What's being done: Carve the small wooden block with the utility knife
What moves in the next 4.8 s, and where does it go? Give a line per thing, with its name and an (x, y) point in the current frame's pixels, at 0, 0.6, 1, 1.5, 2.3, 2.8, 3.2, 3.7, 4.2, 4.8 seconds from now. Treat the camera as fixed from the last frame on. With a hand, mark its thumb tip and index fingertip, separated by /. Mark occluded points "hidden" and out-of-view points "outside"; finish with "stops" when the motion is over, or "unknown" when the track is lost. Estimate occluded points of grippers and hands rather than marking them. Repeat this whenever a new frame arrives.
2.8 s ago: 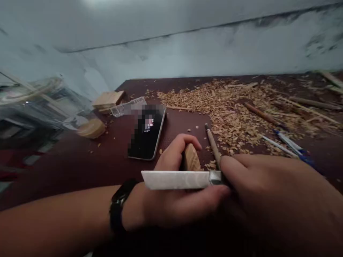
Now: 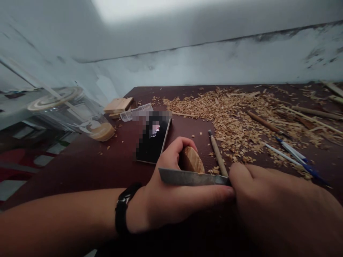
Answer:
small round wooden block: (191, 162) (201, 171) (195, 160) (195, 157) (203, 161) (197, 161) (195, 159) (196, 148) (208, 133) (214, 148)
utility knife with yellow and black handle: (206, 179) (206, 192) (207, 174) (211, 170) (198, 174) (192, 174) (196, 169) (200, 152) (210, 130) (212, 159)
left hand: (229, 202)/(197, 156) (239, 210)/(214, 159) (230, 191)/(205, 154) (232, 190)/(200, 156) (231, 192)/(220, 148) (224, 193)/(217, 146) (226, 183)/(220, 155) (230, 164)/(208, 148) (238, 136)/(226, 124) (242, 171)/(228, 142)
right hand: (250, 194)/(241, 202) (248, 189)/(242, 197) (252, 181)/(244, 190) (230, 191)/(230, 184) (227, 176)/(220, 181) (213, 181)/(218, 179) (224, 171)/(218, 172) (221, 158)/(220, 165) (219, 155)/(223, 146) (229, 164)/(228, 159)

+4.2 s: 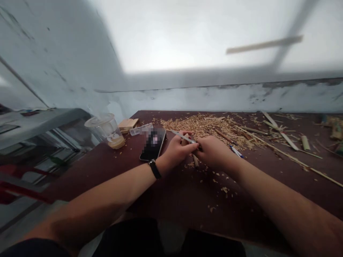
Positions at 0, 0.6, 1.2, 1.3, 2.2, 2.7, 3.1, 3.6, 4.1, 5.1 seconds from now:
small round wooden block: (185, 140) (189, 148) (189, 146) (189, 145) (188, 147) (188, 147) (186, 146) (186, 146) (188, 149) (191, 156)
utility knife with yellow and black handle: (189, 140) (191, 158) (193, 154) (193, 153) (189, 156) (188, 155) (188, 153) (189, 154) (194, 157) (197, 169)
left hand: (199, 141)/(195, 135) (200, 158)/(197, 145) (202, 155)/(195, 143) (202, 154)/(194, 142) (202, 161)/(200, 144) (200, 156)/(198, 143) (200, 152)/(195, 143) (203, 152)/(196, 145) (200, 157)/(194, 142) (206, 166)/(194, 154)
right hand: (194, 155)/(198, 150) (200, 160)/(200, 158) (207, 157)/(208, 159) (208, 157)/(209, 161) (200, 160)/(200, 157) (200, 155)/(199, 156) (201, 153)/(199, 155) (203, 156)/(202, 161) (202, 159)/(208, 163) (213, 166)/(212, 169)

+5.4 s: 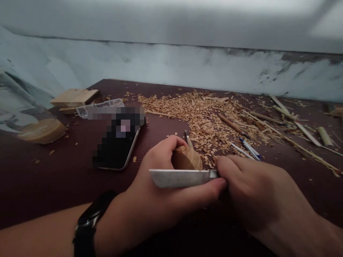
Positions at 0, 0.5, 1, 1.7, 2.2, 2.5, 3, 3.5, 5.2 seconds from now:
small round wooden block: (186, 161) (189, 162) (187, 159) (187, 153) (187, 156) (186, 153) (194, 158) (190, 155) (184, 152)
utility knife with yellow and black handle: (200, 176) (200, 178) (201, 174) (203, 165) (202, 168) (204, 164) (203, 176) (223, 145) (205, 141)
left hand: (224, 191)/(194, 162) (227, 184)/(195, 158) (212, 187)/(190, 154) (221, 180)/(191, 158) (217, 180)/(191, 161) (226, 175)/(192, 153) (233, 190)/(200, 138) (213, 172)/(205, 144) (211, 170)/(185, 130)
right hand: (234, 179)/(228, 191) (217, 181)/(230, 190) (235, 178)/(235, 189) (235, 173)/(233, 183) (235, 175)/(235, 185) (225, 172)/(230, 179) (219, 178)/(230, 188) (209, 153)/(226, 166) (206, 158)/(217, 164)

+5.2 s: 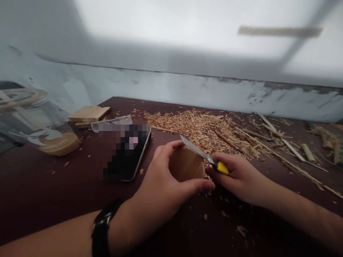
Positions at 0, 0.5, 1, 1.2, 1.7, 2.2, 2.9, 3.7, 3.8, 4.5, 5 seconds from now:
small round wooden block: (187, 165) (190, 166) (195, 170) (196, 170) (195, 172) (194, 176) (198, 174) (197, 177) (196, 175) (195, 172) (199, 179)
utility knife with yellow and black handle: (204, 155) (209, 151) (211, 149) (209, 151) (217, 144) (210, 167) (203, 189) (200, 194) (200, 190) (202, 184) (200, 195)
left hand: (210, 180)/(188, 145) (203, 168)/(183, 141) (202, 164)/(193, 157) (203, 164)/(196, 157) (201, 164)/(191, 155) (195, 168)/(186, 148) (220, 204)/(204, 154) (223, 199)/(207, 166) (222, 194)/(204, 165) (224, 193)/(202, 164) (227, 205)/(210, 162)
right hand: (206, 170)/(216, 176) (208, 165)/(216, 171) (210, 164)/(215, 168) (212, 166)/(215, 170) (212, 157)/(221, 162) (216, 178)/(212, 173) (211, 200)/(225, 203) (227, 184)/(228, 198) (229, 184)/(227, 197) (219, 193)/(226, 201) (225, 193)/(224, 201)

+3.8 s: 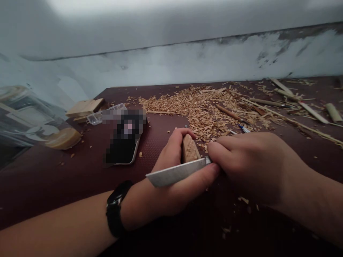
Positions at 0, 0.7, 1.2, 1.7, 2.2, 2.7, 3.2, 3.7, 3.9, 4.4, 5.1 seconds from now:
small round wooden block: (190, 150) (189, 147) (194, 153) (193, 153) (192, 149) (191, 149) (189, 148) (187, 150) (187, 151) (184, 146) (187, 153)
utility knife with yellow and black handle: (197, 165) (200, 159) (198, 170) (201, 169) (207, 162) (200, 161) (194, 159) (193, 163) (193, 163) (192, 156) (192, 165)
left hand: (218, 165)/(199, 140) (220, 164)/(198, 139) (223, 175)/(206, 136) (223, 173)/(201, 142) (229, 173)/(198, 140) (226, 171)/(201, 145) (214, 163)/(201, 142) (217, 170)/(204, 144) (214, 170)/(205, 147) (215, 165)/(196, 146) (218, 168)/(199, 149)
right hand: (228, 156)/(227, 169) (217, 166)/(226, 173) (225, 165)/(224, 173) (228, 164)/(227, 174) (240, 168)/(233, 178) (219, 165)/(222, 171) (222, 153)/(219, 162) (218, 160)/(214, 165) (216, 155)/(212, 160) (223, 157)/(217, 168) (216, 160)/(222, 168)

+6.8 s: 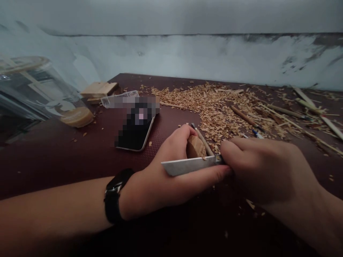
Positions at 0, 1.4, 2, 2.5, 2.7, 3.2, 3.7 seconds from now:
small round wooden block: (196, 148) (198, 153) (191, 143) (194, 148) (191, 144) (200, 159) (195, 149)
utility knife with yellow and black handle: (207, 162) (207, 169) (209, 157) (207, 160) (210, 154) (205, 175) (207, 163)
left hand: (222, 174)/(200, 149) (225, 188)/(202, 153) (229, 174)/(196, 149) (228, 177)/(199, 153) (231, 172)/(196, 151) (225, 192)/(208, 159) (230, 182)/(204, 156)
right hand: (239, 156)/(236, 168) (231, 170)/(235, 177) (244, 164)/(238, 176) (236, 158)/(237, 170) (231, 160)/(237, 171) (228, 167)/(225, 171) (240, 165)/(236, 177)

